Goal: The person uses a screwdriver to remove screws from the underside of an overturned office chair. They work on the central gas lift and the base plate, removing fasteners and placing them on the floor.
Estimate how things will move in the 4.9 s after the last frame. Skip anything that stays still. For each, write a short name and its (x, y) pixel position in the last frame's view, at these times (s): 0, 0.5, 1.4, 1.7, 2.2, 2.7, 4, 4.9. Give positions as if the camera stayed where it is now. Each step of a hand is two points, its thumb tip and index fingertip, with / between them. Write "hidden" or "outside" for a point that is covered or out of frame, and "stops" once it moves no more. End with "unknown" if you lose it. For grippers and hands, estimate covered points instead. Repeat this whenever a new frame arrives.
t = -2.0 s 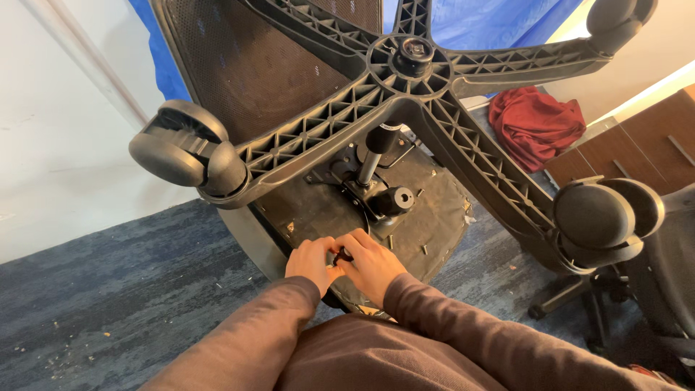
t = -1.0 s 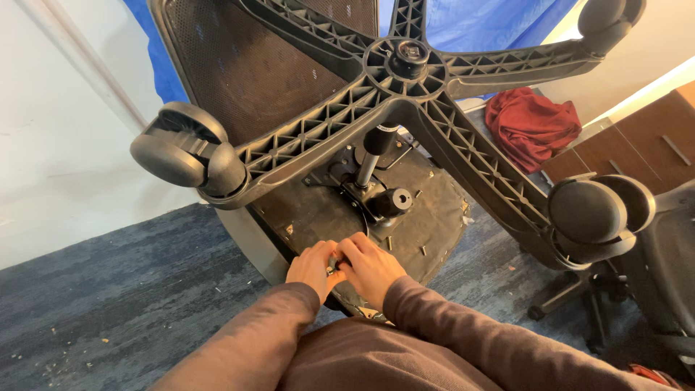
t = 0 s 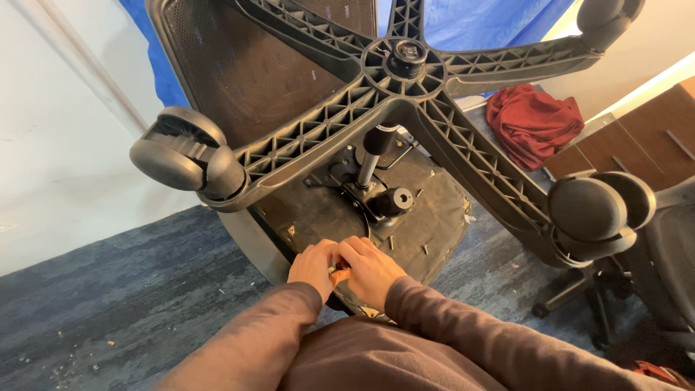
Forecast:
left hand: (347, 273)/(342, 258) (343, 273)/(341, 256) (347, 273)/(340, 257) (346, 276)/(341, 261) (326, 301)/(324, 273) (328, 308)/(326, 274) (332, 293)/(337, 263) (324, 286)/(331, 259)
right hand: (347, 273)/(339, 258) (345, 272)/(345, 255) (346, 274)/(348, 258) (350, 276)/(342, 258) (358, 279)/(342, 268) (353, 274)/(353, 264) (351, 271)/(347, 258) (350, 266)/(343, 250)

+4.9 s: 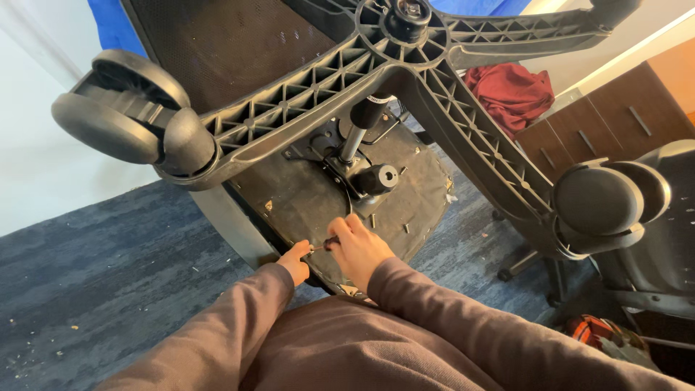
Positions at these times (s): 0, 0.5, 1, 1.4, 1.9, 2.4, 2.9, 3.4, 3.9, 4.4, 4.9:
small black-handled screwdriver: (329, 243) (311, 250) (309, 254) (311, 250) (314, 245) (317, 240) (305, 260) (316, 255) (319, 256) (324, 244) (322, 246)
left hand: (304, 266)/(310, 238) (303, 270)/(311, 241) (303, 269)/(306, 242) (304, 273)/(311, 250) (301, 272)/(308, 243) (301, 274)/(306, 246) (295, 269)/(306, 243) (291, 273)/(301, 247) (293, 274)/(303, 247) (298, 271)/(307, 240) (302, 275)/(309, 238)
right hand: (335, 248)/(329, 232) (322, 260)/(308, 247) (325, 264)/(312, 258) (325, 271)/(309, 254) (327, 267)/(310, 251) (326, 259)/(321, 252) (328, 271)/(308, 259) (328, 268)/(317, 255) (323, 265)/(319, 252) (330, 249)/(320, 235) (325, 251)/(316, 240)

